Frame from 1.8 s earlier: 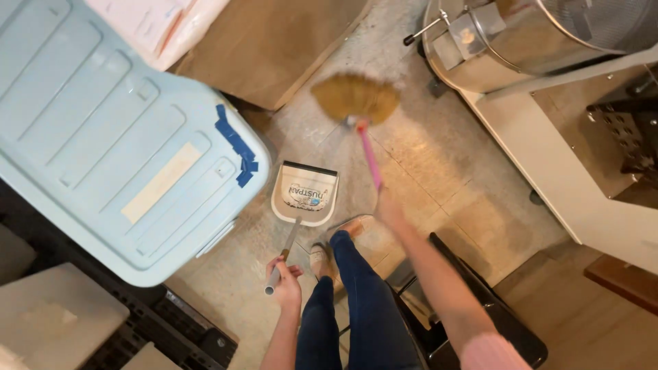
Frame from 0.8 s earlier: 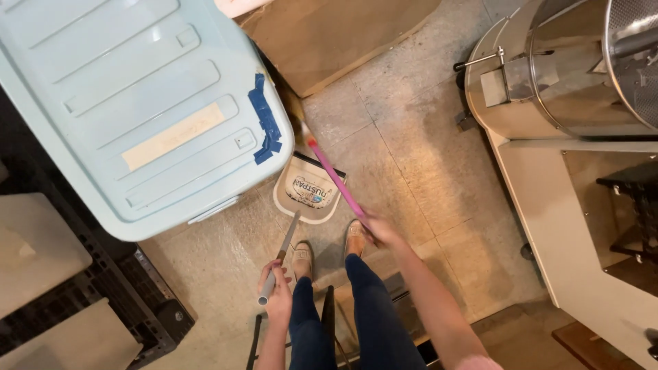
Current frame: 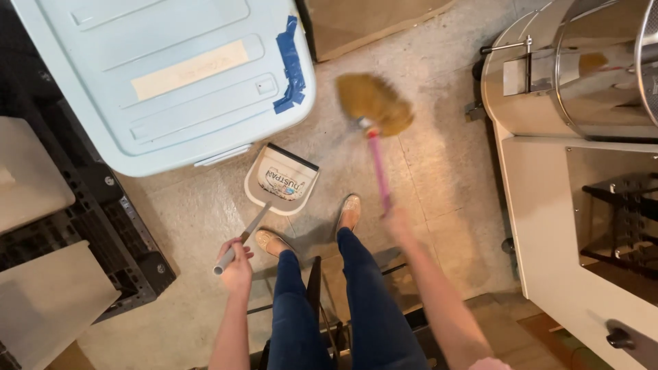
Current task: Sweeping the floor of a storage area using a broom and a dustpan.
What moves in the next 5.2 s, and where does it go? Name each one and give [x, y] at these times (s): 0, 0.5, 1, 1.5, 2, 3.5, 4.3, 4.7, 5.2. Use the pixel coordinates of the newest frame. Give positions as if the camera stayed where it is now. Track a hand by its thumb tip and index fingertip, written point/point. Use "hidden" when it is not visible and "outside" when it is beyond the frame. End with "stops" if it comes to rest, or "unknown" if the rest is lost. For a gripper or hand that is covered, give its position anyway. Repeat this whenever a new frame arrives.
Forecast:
straw broom with pink handle: [372, 132] [343, 188] [237, 214] [185, 212] [62, 216] outside [73, 207] outside [96, 257]
white dustpan with long gray handle: [280, 185] [245, 197] [171, 230] [119, 282] [112, 309] [58, 264] [45, 246] [52, 260] [102, 287]
left hand: [236, 241]/[241, 237] [190, 259]/[197, 254] [147, 283]/[153, 278] [118, 338]/[125, 332] [133, 366]/[136, 358] [81, 332]/[94, 323] [68, 297]/[78, 288] [89, 318]/[97, 311] [139, 321]/[141, 315]
right hand: [381, 215]/[387, 198] [381, 308]/[384, 279] [276, 275]/[280, 259] [233, 251]/[237, 230] [144, 254]/[139, 229] [34, 186]/[45, 164] [125, 215]/[121, 201] [21, 178]/[26, 158] [109, 217]/[118, 209]

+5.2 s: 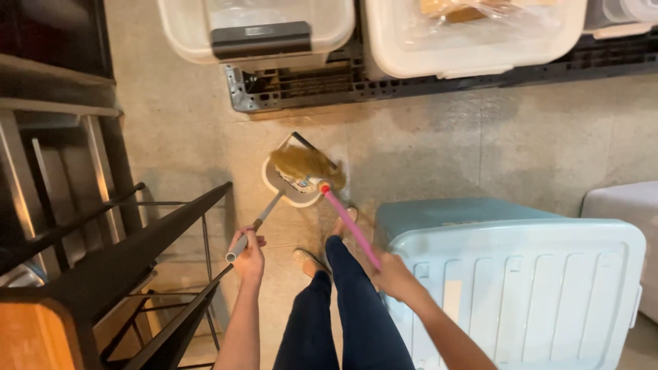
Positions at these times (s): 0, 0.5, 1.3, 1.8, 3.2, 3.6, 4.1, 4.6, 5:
straw broom with pink handle: [325, 189] [282, 187] [267, 182] [291, 199] [251, 230] [254, 293] [268, 272] [277, 285] [265, 292]
white dustpan with long gray handle: [292, 183] [244, 210] [228, 233] [229, 245] [215, 286] [218, 292] [220, 293] [226, 327] [229, 315]
left hand: [251, 230]/[255, 227] [234, 273]/[237, 268] [238, 302]/[241, 292] [232, 302]/[237, 297] [217, 337]/[224, 332] [218, 342]/[224, 335] [221, 346]/[228, 346] outside outside
right hand: [371, 275]/[369, 255] [334, 242]/[332, 231] [358, 231]/[350, 213] [333, 271]/[338, 255] [294, 295]/[298, 279] [327, 365]/[316, 340] [334, 359]/[331, 329] outside/[352, 343] outside

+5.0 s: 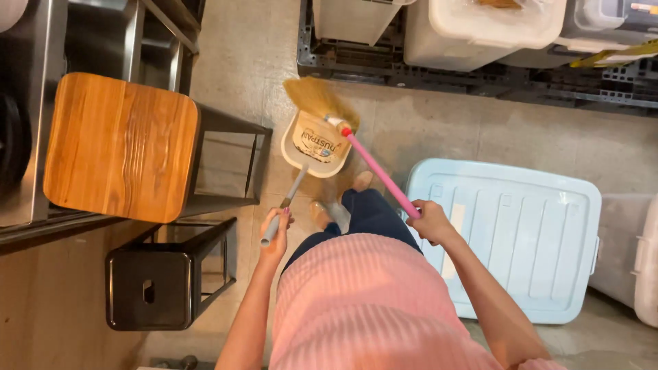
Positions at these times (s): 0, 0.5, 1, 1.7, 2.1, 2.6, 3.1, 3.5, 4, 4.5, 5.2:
straw broom with pink handle: [347, 133] [378, 115] [373, 123] [324, 91] [309, 37] outside outside outside outside outside outside
white dustpan with long gray handle: [315, 148] [309, 128] [304, 136] [307, 112] [296, 56] outside outside outside outside outside outside
left hand: [286, 209]/[290, 216] [272, 218]/[276, 223] [274, 206]/[278, 213] [284, 165]/[290, 176] [281, 113]/[288, 124] [235, 41]/[243, 56] outside outside outside outside outside
right hand: [409, 226]/[408, 213] [434, 212]/[432, 202] [427, 218]/[426, 207] [410, 174]/[405, 165] [400, 113]/[395, 108] [342, 53]/[339, 51] outside outside outside outside outside

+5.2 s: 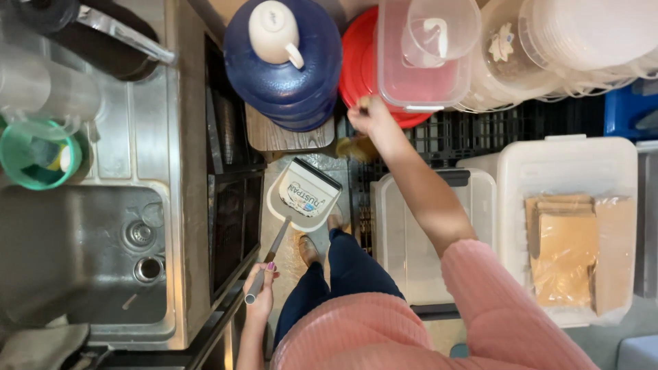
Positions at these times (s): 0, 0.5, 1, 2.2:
straw broom with pink handle: [358, 142] [416, 147] [437, 122] [358, 207]
white dustpan with long gray handle: [302, 199] [318, 186] [324, 180] [289, 232]
left hand: [271, 264]/[273, 273] [280, 244]/[280, 256] [281, 239]/[282, 247] [269, 289]/[271, 299]
right hand: [362, 108]/[370, 105] [458, 137]/[465, 140] [488, 107]/[494, 102] [388, 217]/[395, 216]

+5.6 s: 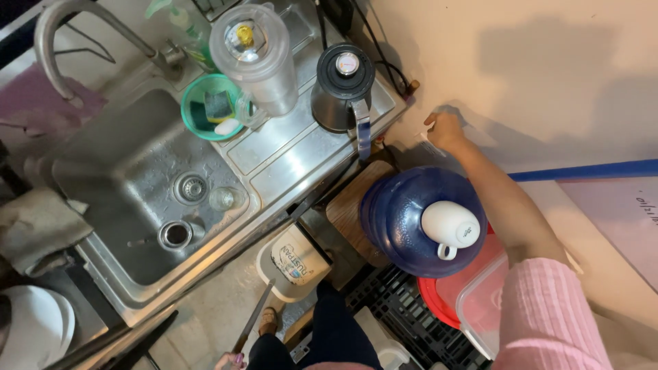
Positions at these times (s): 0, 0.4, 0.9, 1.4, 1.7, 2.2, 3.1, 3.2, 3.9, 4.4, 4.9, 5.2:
white dustpan with long gray handle: [292, 266] [287, 271] [269, 294] [221, 335] [223, 348] outside outside outside outside outside outside outside
left hand: [242, 344]/[242, 356] [239, 357]/[242, 368] [228, 366]/outside outside outside outside outside outside outside outside outside outside
right hand: [433, 129]/[425, 124] [386, 181]/[382, 176] [300, 320]/[300, 314] [227, 356]/[224, 364] outside outside outside outside outside outside outside outside

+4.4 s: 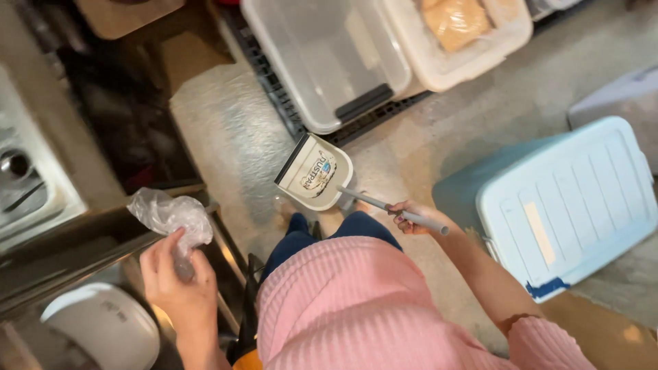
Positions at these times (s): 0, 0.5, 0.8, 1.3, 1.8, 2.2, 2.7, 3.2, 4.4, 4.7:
white dustpan with long gray handle: [318, 175] [416, 178] [435, 174] [447, 173] [429, 167] [380, 172] [293, 190] [252, 178] [317, 132] [235, 134]
crumpled clear plastic bag: [173, 218] [370, 167] [416, 171] [414, 171] [350, 162] [274, 193] outside outside hidden hidden
left hand: [183, 254]/[181, 232] [375, 196]/[389, 179] [423, 199]/[439, 185] [414, 193]/[430, 174] [352, 206]/[358, 190] [270, 240]/[279, 225] outside outside [260, 182]/[275, 175] [163, 186]/[176, 181]
right hand: [389, 211]/[391, 212] [445, 227]/[447, 228] [446, 217]/[446, 221] [448, 229]/[454, 236] [466, 225]/[474, 228] [467, 214]/[472, 216] [401, 201]/[412, 199] [382, 207]/[383, 203] [328, 214]/[327, 216] [251, 205]/[253, 202]

